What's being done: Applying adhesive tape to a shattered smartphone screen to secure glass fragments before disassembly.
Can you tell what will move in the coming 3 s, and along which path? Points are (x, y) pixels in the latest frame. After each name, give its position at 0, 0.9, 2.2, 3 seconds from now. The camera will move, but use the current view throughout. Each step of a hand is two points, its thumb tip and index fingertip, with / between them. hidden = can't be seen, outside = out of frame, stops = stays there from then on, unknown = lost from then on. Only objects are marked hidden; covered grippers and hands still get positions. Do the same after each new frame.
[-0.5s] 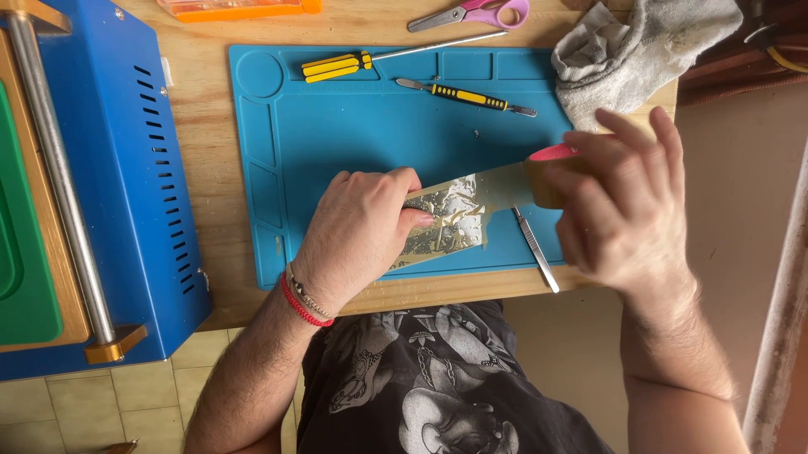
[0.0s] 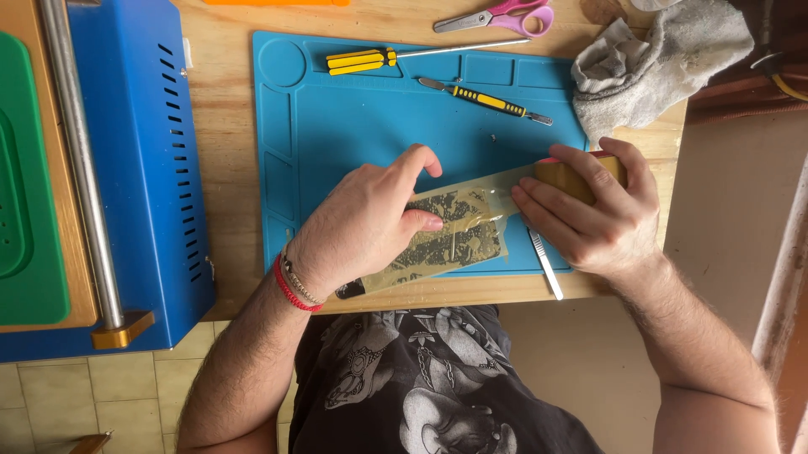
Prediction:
roll of brown packing tape: (581, 179) (614, 173) (599, 21) (599, 21)
shattered smartphone screen: (429, 238) (415, 208) (433, 218) (405, 197)
left hand: (436, 223)/(432, 181) (416, 213)/(413, 151) (425, 211)/(438, 165) (419, 229)/(429, 224)
right hand: (532, 177)/(519, 195) (624, 198)/(635, 145) (482, 218)/(474, 172) (543, 249)/(567, 248)

